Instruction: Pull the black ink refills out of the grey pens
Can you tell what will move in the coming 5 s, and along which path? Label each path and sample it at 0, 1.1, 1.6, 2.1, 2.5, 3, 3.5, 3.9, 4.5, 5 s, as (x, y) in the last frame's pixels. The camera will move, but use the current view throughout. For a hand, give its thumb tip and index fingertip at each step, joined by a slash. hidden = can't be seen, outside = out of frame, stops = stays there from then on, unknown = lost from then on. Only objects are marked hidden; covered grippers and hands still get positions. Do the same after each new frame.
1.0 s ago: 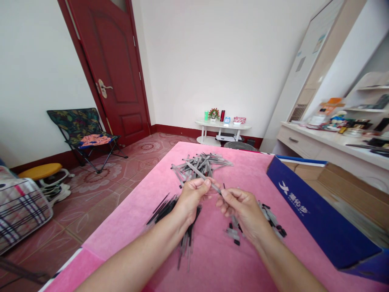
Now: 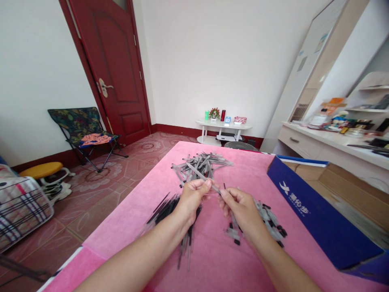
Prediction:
grey pen barrel: (202, 177) (203, 177) (201, 177) (202, 176) (178, 157) (200, 171) (242, 187) (346, 174) hidden hidden
black ink refill: hidden hidden hidden (217, 194) (200, 209) hidden hidden hidden hidden hidden
left hand: (212, 181)/(215, 184) (213, 182)/(217, 187) (210, 179)/(212, 183) (212, 180)/(212, 189) (186, 158)/(188, 162) (206, 171)/(205, 180) (232, 204)/(227, 215) (233, 199)/(231, 209) (198, 172)/(196, 177) (180, 182)/(180, 184)
right hand: (222, 190)/(223, 202) (221, 191)/(220, 204) (221, 199)/(229, 204) (219, 196)/(218, 204) (208, 231)/(214, 241) (212, 199)/(208, 203) (246, 177)/(246, 186) (339, 165)/(346, 173) (264, 206)/(271, 214) (198, 194)/(192, 187)

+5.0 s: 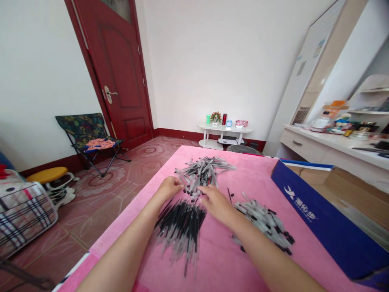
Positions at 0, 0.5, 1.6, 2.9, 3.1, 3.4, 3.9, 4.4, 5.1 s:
grey pen barrel: (184, 181) (194, 178) (181, 168) (206, 181) stops
translucent pen cap: hidden (213, 186) (225, 208) hidden hidden hidden hidden hidden hidden
left hand: (184, 187)/(184, 189) (200, 179)/(201, 186) (190, 168)/(191, 170) (219, 186)/(223, 182) (214, 182)/(218, 182) (213, 183)/(216, 185) stops
right hand: (203, 199)/(196, 192) (215, 188)/(212, 189) (225, 205)/(228, 210) (231, 186)/(229, 190) (227, 187)/(223, 196) (225, 189)/(223, 202) (223, 191)/(222, 199) (221, 194)/(223, 197) (221, 193)/(222, 197)

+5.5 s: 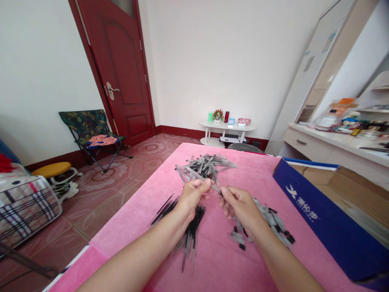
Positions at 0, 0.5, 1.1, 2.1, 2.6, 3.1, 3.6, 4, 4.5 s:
grey pen barrel: (203, 178) (202, 178) (181, 159) (254, 181) (365, 184) hidden hidden hidden hidden
black ink refill: hidden (221, 198) (187, 220) hidden hidden hidden hidden hidden hidden
left hand: (211, 180)/(214, 184) (212, 179)/(212, 187) (186, 159)/(189, 164) (219, 185)/(216, 197) (221, 185)/(218, 198) (210, 178)/(209, 188) (192, 176)/(191, 178) stops
right hand: (220, 189)/(222, 198) (222, 193)/(225, 199) (192, 233)/(199, 246) (257, 171)/(265, 185) (359, 169)/(373, 181) unknown

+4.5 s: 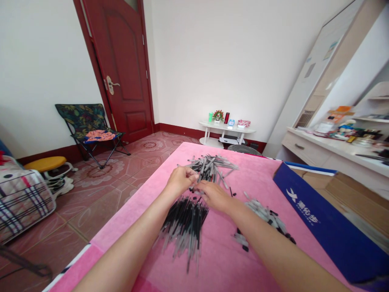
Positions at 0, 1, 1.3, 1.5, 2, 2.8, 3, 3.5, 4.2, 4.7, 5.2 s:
grey pen barrel: hidden hidden (221, 177) (221, 178) (214, 180) (218, 180) (221, 182) (199, 170) (235, 205) (225, 182) (215, 182)
translucent pen cap: hidden hidden hidden hidden (227, 193) (226, 199) (230, 208) (229, 210) hidden hidden hidden
left hand: (198, 177)/(198, 179) (202, 178)/(200, 182) (201, 178)/(200, 182) (201, 178)/(200, 182) (220, 180)/(224, 180) (225, 184)/(226, 191) (227, 187)/(228, 191) (206, 170)/(207, 173) (238, 210)/(239, 219) (229, 193)/(229, 186) (225, 185)/(227, 187)
right hand: (203, 194)/(195, 191) (260, 204)/(259, 202) (233, 193)/(228, 188) (225, 192)/(223, 190) (231, 192)/(229, 189) (226, 201)/(223, 216) (231, 199)/(222, 214) (233, 214)/(234, 222) (253, 193)/(246, 184) (249, 190)/(244, 195) (238, 195)/(236, 211)

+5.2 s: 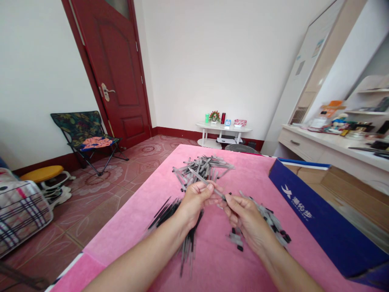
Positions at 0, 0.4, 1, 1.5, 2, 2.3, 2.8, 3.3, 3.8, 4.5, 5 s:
grey pen barrel: (205, 182) (205, 182) (205, 183) (205, 183) (206, 184) (197, 180) (197, 179) (197, 179) (209, 186) (201, 178) (271, 184)
left hand: (214, 185)/(217, 187) (214, 185)/(216, 187) (214, 185)/(216, 187) (214, 185)/(216, 186) (214, 186)/(217, 189) (204, 178)/(206, 183) (201, 176)/(203, 180) (202, 177)/(204, 182) (217, 187)/(218, 196) (203, 173)/(206, 181) (238, 206)/(239, 209)
right hand: (227, 194)/(227, 211) (223, 199)/(225, 210) (222, 201)/(226, 206) (224, 199)/(223, 206) (223, 202)/(225, 209) (225, 206)/(228, 209) (210, 229)/(210, 234) (234, 213)/(235, 216) (225, 208)/(233, 220) (219, 202)/(214, 205) (273, 175)/(268, 179)

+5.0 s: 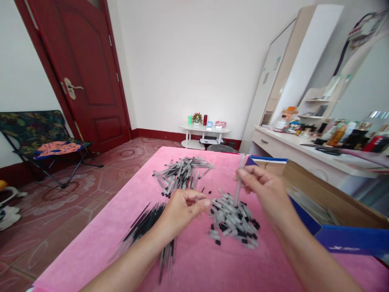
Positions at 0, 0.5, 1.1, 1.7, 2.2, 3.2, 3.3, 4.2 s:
grey pen barrel: hidden hidden (192, 179) (190, 188) (189, 198) (167, 173) (171, 187) (186, 192)
translucent pen cap: hidden hidden hidden (190, 169) (201, 197) (229, 186) (230, 198) hidden
left hand: (212, 203)/(214, 206) (188, 178)/(190, 182) (176, 169)/(178, 174) (191, 185)/(194, 185) (189, 200)/(194, 202) (170, 169)/(172, 174) (173, 172)/(174, 174) (183, 180)/(183, 181)
right hand: (239, 172)/(237, 176) (286, 172)/(292, 176) (191, 189)/(194, 182) (189, 207)/(193, 198) (205, 192)/(207, 201) (229, 186)/(228, 189) (230, 197)/(233, 202) (201, 195)/(197, 211)

